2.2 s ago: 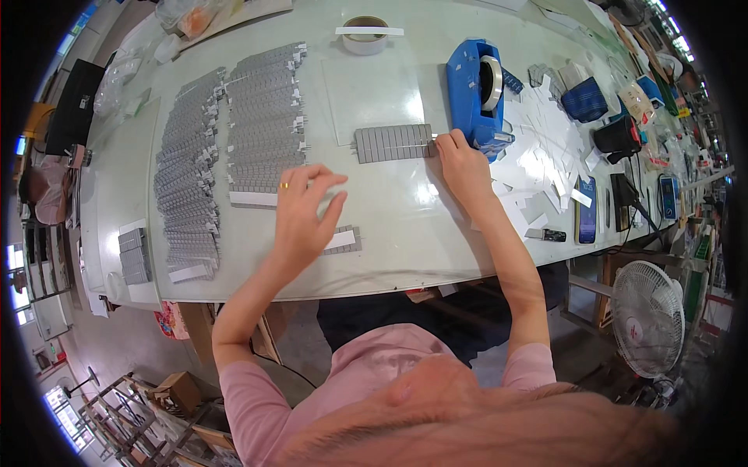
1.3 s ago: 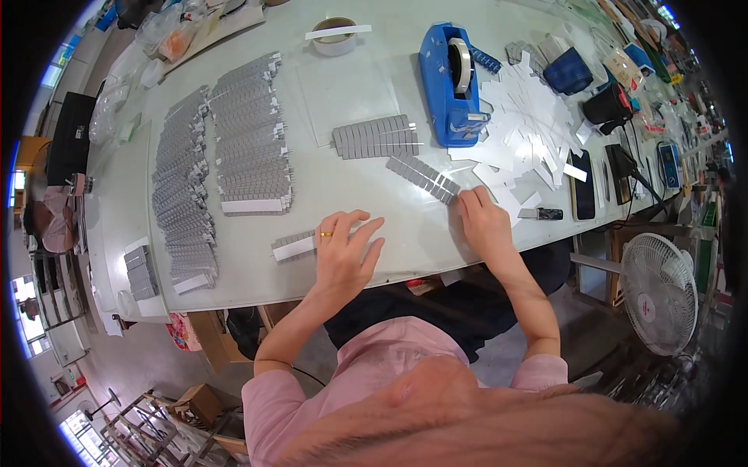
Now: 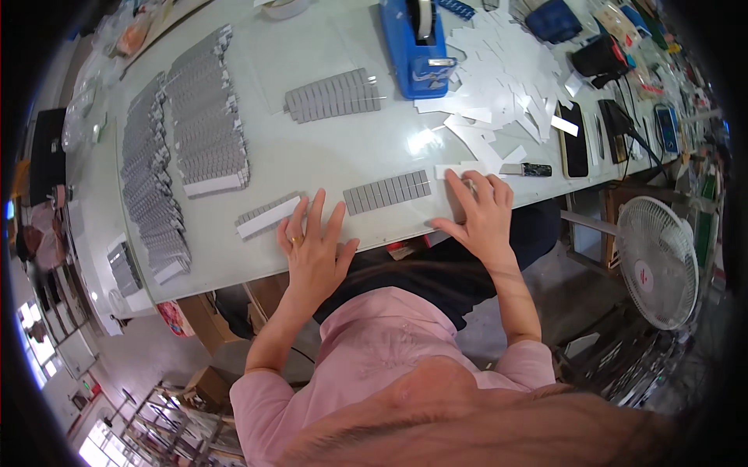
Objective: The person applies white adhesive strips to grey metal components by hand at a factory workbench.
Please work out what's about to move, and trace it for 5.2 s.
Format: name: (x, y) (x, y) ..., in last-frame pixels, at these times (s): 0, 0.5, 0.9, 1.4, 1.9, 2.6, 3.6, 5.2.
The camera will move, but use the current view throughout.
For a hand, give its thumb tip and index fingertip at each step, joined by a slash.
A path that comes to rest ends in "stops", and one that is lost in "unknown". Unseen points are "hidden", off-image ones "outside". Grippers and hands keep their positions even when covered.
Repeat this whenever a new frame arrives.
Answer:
white paper strip: (459, 170) (515, 198) (372, 203) (358, 199) (351, 198) (359, 197) stops
piece of clear tape: hidden hidden hidden hidden hidden hidden (450, 110) (374, 199)
left hand: (352, 241)/(340, 207) (340, 243)/(329, 217) (343, 239)/(333, 218) (341, 241)/(333, 219) (340, 240)/(333, 218) (335, 253)/(329, 228) (441, 74)/(439, 75) (343, 218)/(326, 215)
right hand: (437, 217)/(453, 174) (545, 217)/(572, 206) (420, 186)/(420, 181) (412, 187)/(412, 182) (412, 188)/(412, 182) (454, 144)/(454, 137) (454, 144)/(457, 145) (423, 196)/(430, 185)

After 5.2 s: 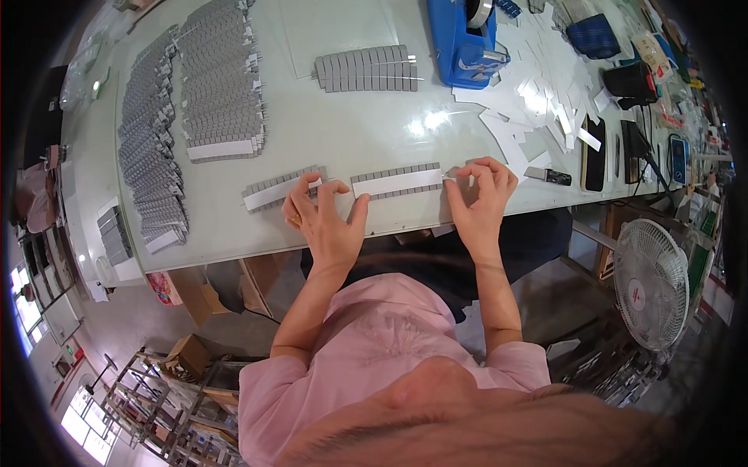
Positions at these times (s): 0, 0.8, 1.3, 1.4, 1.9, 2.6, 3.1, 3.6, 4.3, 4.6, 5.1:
grey segmented metal strip: (396, 182) (405, 180) (325, 205) (291, 187) (300, 183) (300, 183) (295, 184) (293, 185) (231, 164) (231, 151) (224, 152)
grey segmented metal strip: hidden hidden hidden hidden hidden hidden hidden hidden (289, 188) (289, 188) (342, 183)
white paper strip: (397, 182) (412, 184) (325, 210) (290, 190) (302, 184) (302, 184) (297, 186) (295, 186) (232, 163) (230, 148) (224, 150)
left hand: (361, 198)/(345, 192) (396, 215)/(377, 172) (309, 220)/(312, 205) (279, 201)/(280, 185) (301, 207)/(294, 178) (299, 200)/(293, 165) (297, 199)/(287, 174) (296, 199)/(291, 173) (224, 166)/(226, 154) (222, 156)/(224, 141) (284, 196)/(285, 183)
right hand: (447, 186)/(457, 177) (478, 210)/(483, 185) (471, 195)/(469, 169) (457, 193)/(455, 166) (423, 195)/(422, 170) (382, 195)/(379, 169) (386, 194)/(388, 169) (386, 194)/(388, 168) unknown

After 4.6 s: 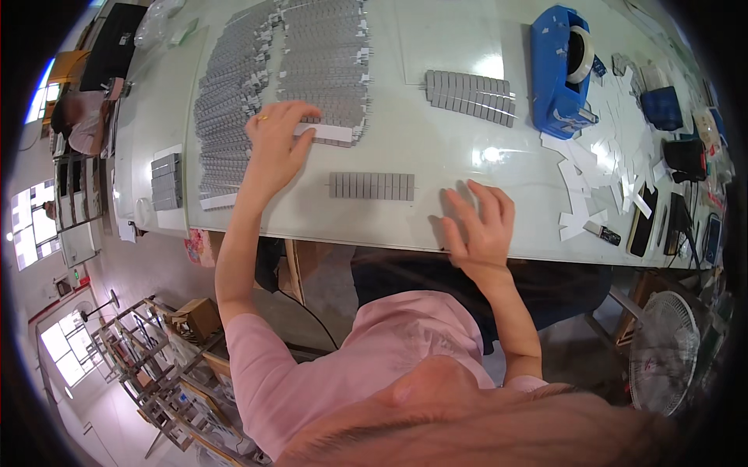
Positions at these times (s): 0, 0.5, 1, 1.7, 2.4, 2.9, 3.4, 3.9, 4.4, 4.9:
grey segmented metal strip: (372, 186) (432, 195) (468, 201) stops
white paper strip: hidden (574, 222) (563, 237) (468, 209) (461, 204) stops
piece of clear tape: hidden hidden hidden hidden hidden hidden hidden hidden (570, 155) (512, 216)
left hand: (312, 137)/(318, 123) (367, 192)/(374, 180) (418, 215)/(429, 196) (406, 230)/(416, 201) unknown
right hand: (448, 218)/(453, 193) (475, 232)/(481, 204) (518, 262)/(532, 244) (510, 212)/(508, 209) (502, 208)/(501, 206) (500, 210)/(502, 203) (537, 201)/(539, 194) (579, 126)/(582, 126) (566, 188)/(568, 187) (531, 228)/(531, 221)

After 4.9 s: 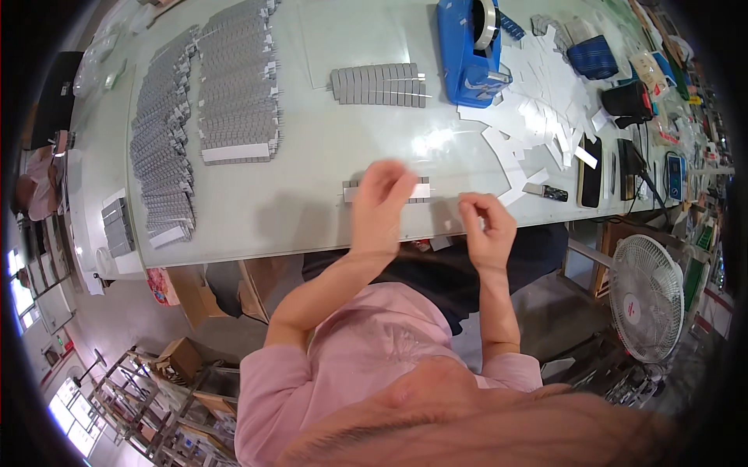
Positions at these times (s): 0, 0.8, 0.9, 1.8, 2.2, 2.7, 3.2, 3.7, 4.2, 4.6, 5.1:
grey segmented metal strip: (397, 189) (397, 189) (397, 189) (397, 189) (397, 189) (396, 188) (272, 181) (236, 157) stops
grey segmented metal strip: (382, 96) (382, 96) (382, 96) (382, 96) (382, 96) (382, 96) (382, 96) (382, 96) (385, 106) (389, 199) (386, 197)
white paper strip: (418, 190) (418, 190) (418, 190) (418, 190) (418, 190) (398, 189) (275, 181) (237, 156) stops
white paper strip: hidden hidden hidden hidden hidden hidden (520, 189) (520, 189) (520, 189) (520, 189) (495, 206)
piece of clear tape: (442, 195) (386, 216) (390, 210) (390, 199) hidden hidden hidden hidden hidden hidden hidden
left hand: (411, 177)/(405, 168) (349, 224)/(342, 224) (351, 218)/(344, 220) (352, 206)/(334, 200) (352, 205)/(334, 198) (388, 231)/(374, 183) (259, 193)/(266, 179) (248, 196)/(249, 167) (349, 232)/(346, 207) (347, 226)/(341, 201) (346, 236)/(343, 215)
right hand: (465, 202)/(463, 196) (424, 216)/(432, 214) (424, 210)/(432, 209) (435, 205)/(439, 196) (365, 235)/(368, 208) (457, 224)/(461, 200) unknown

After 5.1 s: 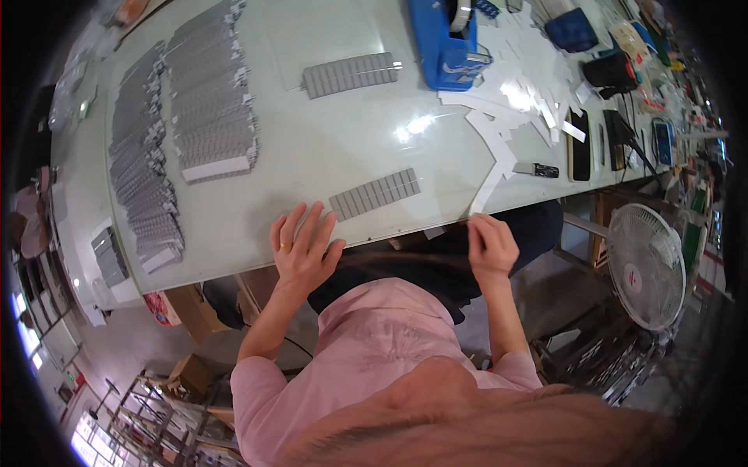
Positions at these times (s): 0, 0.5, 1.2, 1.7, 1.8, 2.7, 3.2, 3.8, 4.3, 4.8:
white paper strip: (486, 190) (410, 190) (371, 195) (374, 193) (373, 193) (374, 192) (373, 192) (372, 193) (374, 192) (379, 190)
right hand: (474, 224)/(477, 217) (456, 184)/(454, 179) (413, 183)/(412, 179) (416, 184)/(417, 174) (416, 184)/(418, 174) (418, 183)/(418, 176) (416, 183)/(418, 178) (416, 183)/(417, 177) (422, 183)/(423, 176) (398, 212)/(394, 205)

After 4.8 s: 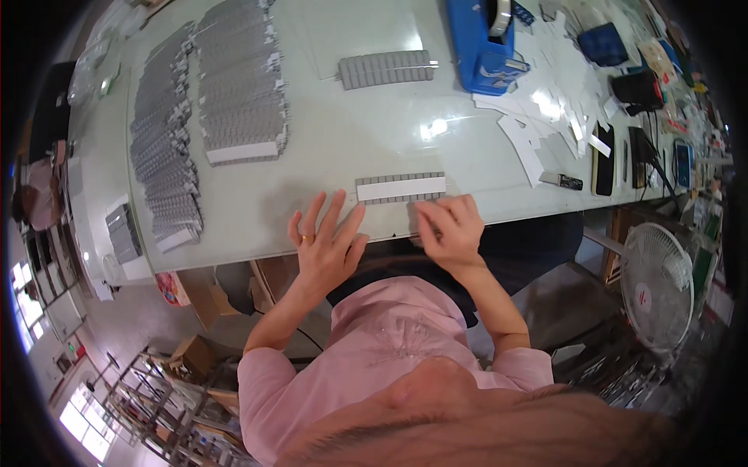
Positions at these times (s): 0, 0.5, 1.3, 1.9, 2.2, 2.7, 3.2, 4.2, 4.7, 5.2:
piece of clear tape: hidden hidden hidden (508, 111) (511, 110) (470, 189) (404, 226) hidden hidden hidden
left hand: (359, 232)/(359, 207) (371, 232)/(369, 209) (395, 190)/(404, 162) (499, 73)/(500, 75) (505, 74)/(503, 74) (437, 157)/(430, 145) (366, 240)/(361, 238) (394, 225)/(390, 227) stops
right hand: (425, 211)/(422, 204) (387, 219)/(381, 206) (509, 58)/(513, 57) (511, 148)/(512, 148) (512, 143)/(516, 143) (490, 196)/(490, 191) (439, 218)/(443, 214) (402, 219)/(403, 212) stops

